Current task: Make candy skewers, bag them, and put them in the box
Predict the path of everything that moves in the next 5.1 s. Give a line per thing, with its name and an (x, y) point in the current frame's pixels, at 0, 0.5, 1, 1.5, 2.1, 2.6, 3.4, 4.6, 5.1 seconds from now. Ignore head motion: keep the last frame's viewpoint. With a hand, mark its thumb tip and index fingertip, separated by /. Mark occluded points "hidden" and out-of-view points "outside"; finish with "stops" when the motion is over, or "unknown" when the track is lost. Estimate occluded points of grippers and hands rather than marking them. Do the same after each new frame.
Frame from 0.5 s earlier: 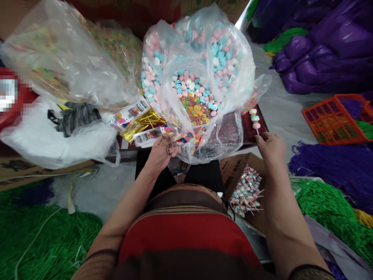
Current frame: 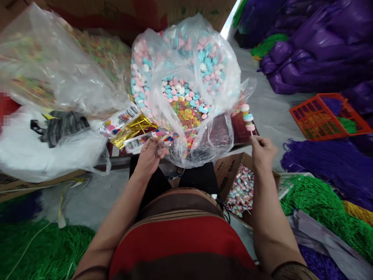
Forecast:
pastel candy skewer: (248, 118) (202, 145) (203, 147) (205, 150) (203, 152) (200, 156) (202, 155) (205, 151) (221, 114)
clear printed candy wrapper: (165, 141) (169, 145) (172, 146) (174, 148) (173, 152) (174, 153) (174, 156) (171, 148) (167, 140)
left hand: (156, 138)/(158, 144) (155, 140)/(159, 147) (158, 141)/(162, 146) (161, 143)/(164, 149) (161, 144)/(164, 150) (161, 146)/(162, 153) (163, 156)/(164, 155) (157, 146)/(157, 147) (156, 139)/(156, 142)
right hand: (251, 136)/(249, 137) (220, 155)/(219, 156) (223, 157)/(222, 158) (229, 157)/(225, 157) (227, 157)/(225, 156) (224, 160)/(222, 163) (221, 162)/(222, 161) (226, 155)/(226, 158) (242, 122)/(238, 122)

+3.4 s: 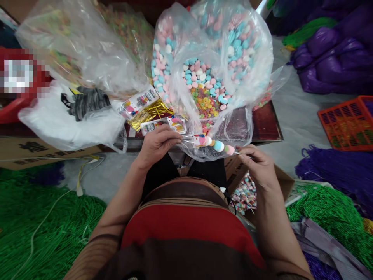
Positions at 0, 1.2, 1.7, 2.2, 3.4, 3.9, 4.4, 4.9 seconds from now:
pastel candy skewer: (217, 145) (221, 141) (244, 104) (234, 104) (228, 102) stops
clear printed candy wrapper: (191, 141) (188, 133) (183, 127) (184, 129) stops
left hand: (181, 140)/(182, 139) (174, 129)/(174, 131) (173, 123)/(172, 127) (174, 126)/(173, 130) stops
right hand: (238, 155)/(238, 154) (244, 148)/(243, 151) (267, 115)/(263, 114) (254, 104)/(253, 111) (247, 92)/(248, 95) (244, 86)/(247, 89) (239, 86)/(242, 87) (248, 93)/(244, 94)

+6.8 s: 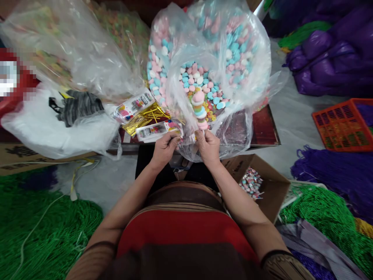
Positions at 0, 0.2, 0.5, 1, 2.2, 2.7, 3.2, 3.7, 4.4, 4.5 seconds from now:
pastel candy skewer: (200, 111) (199, 116) (215, 124) (210, 142) (212, 141) (214, 141) (210, 142) (199, 146) (200, 137) (200, 135)
clear printed candy wrapper: (186, 138) (187, 135) (174, 130) (179, 135) (181, 136) (182, 135) (182, 134) (182, 138) (188, 122) (186, 119)
left hand: (180, 138)/(179, 140) (174, 133)/(173, 135) (162, 128)/(164, 130) (165, 131)/(166, 133) (168, 132)/(169, 133) (170, 131)/(171, 132) (171, 131)/(171, 132) (178, 127)/(181, 131) (190, 121)/(192, 114) (194, 120)/(192, 119)
right hand: (196, 130)/(199, 142) (202, 134)/(200, 140) (224, 144)/(217, 146) (232, 153)/(224, 152) (230, 154)/(227, 150) (230, 156)/(227, 152) (229, 156)/(223, 154) (218, 156)/(213, 155) (215, 154)/(206, 153) (215, 155)/(205, 154)

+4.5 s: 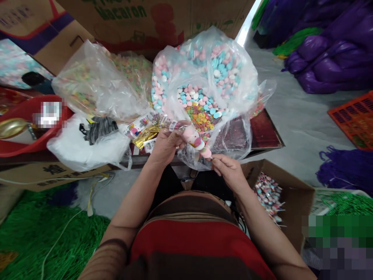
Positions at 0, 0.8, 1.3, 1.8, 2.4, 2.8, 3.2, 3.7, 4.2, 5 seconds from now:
pastel candy skewer: (198, 143) (192, 142) (191, 145) (186, 145) (177, 137) (174, 140) (176, 127) (185, 123) (183, 125) (174, 131)
clear printed candy wrapper: (180, 130) (180, 133) (182, 142) (179, 135) (170, 129) (172, 134) (174, 125) (184, 122) (182, 124) (173, 129)
left hand: (183, 130)/(186, 129) (195, 142)/(191, 144) (191, 127)/(187, 131) (202, 140)/(192, 139) (168, 138)/(179, 123) (186, 130)/(184, 144) (196, 144)/(196, 148) (193, 148)/(193, 152) (186, 151)/(187, 146) unknown
right hand: (212, 159)/(205, 160) (209, 156)/(206, 158) (206, 164)/(204, 162) (202, 162)/(195, 172) (199, 161)/(195, 162) (193, 161)/(190, 163) (193, 161)/(192, 167) (198, 158)/(195, 161) (196, 156)/(192, 160) (185, 159)/(186, 165)

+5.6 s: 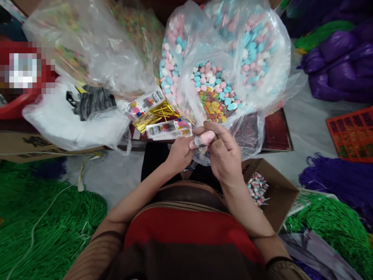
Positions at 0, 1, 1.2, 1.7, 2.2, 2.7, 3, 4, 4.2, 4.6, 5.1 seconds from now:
pastel candy skewer: (200, 141) (200, 138) (201, 137) (201, 130) (192, 115) (198, 116) (190, 117) (192, 132) (197, 135) (199, 138) (217, 153)
clear printed candy wrapper: (200, 141) (200, 138) (201, 137) (201, 128) (191, 113) (198, 116) (190, 115) (192, 130) (198, 134) (200, 137) (221, 148)
left hand: (197, 143)/(198, 148) (196, 142)/(194, 148) (198, 143)/(195, 151) (200, 143)/(199, 147) (196, 127)/(204, 131) (200, 138)/(190, 145) (197, 138)/(191, 142) (196, 139)/(197, 147) (196, 141)/(196, 146) (201, 145)/(199, 153) (219, 166)/(213, 177)
right hand: (213, 139)/(204, 124) (209, 132)/(203, 129) (196, 140)/(201, 120) (206, 135)/(212, 112) (194, 148)/(190, 153) (195, 147)/(194, 156) (196, 146)/(192, 152) (199, 145)/(196, 142) (217, 139)/(217, 121) (208, 137)/(201, 129) (214, 142)/(203, 123)

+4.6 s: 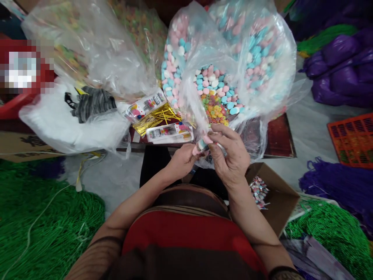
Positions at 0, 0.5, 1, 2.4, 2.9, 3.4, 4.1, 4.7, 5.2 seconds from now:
pastel candy skewer: (202, 145) (220, 162) (205, 145) (138, 113) (167, 114) (176, 115) (191, 127) (188, 117) (185, 141)
clear printed candy wrapper: (202, 143) (224, 157) (206, 142) (138, 110) (168, 113) (176, 114) (192, 125) (189, 116) (185, 141)
gold twist tie: hidden hidden hidden (167, 105) (172, 129) (173, 133) (179, 145) (179, 132) (191, 127)
left hand: (203, 152)/(200, 159) (222, 176)/(215, 185) (198, 157)/(200, 167) (144, 123)/(149, 133) (165, 130)/(166, 137) (170, 128)/(170, 139) (181, 137)/(176, 154) (179, 134)/(180, 138) (160, 142)/(193, 166)
right hand: (211, 145)/(204, 136) (217, 151)/(206, 130) (208, 141)/(201, 125) (170, 108)/(168, 111) (168, 133)/(166, 135) (175, 134)/(174, 138) (177, 141)/(181, 146) (182, 133)/(181, 135) (193, 130)/(189, 134)

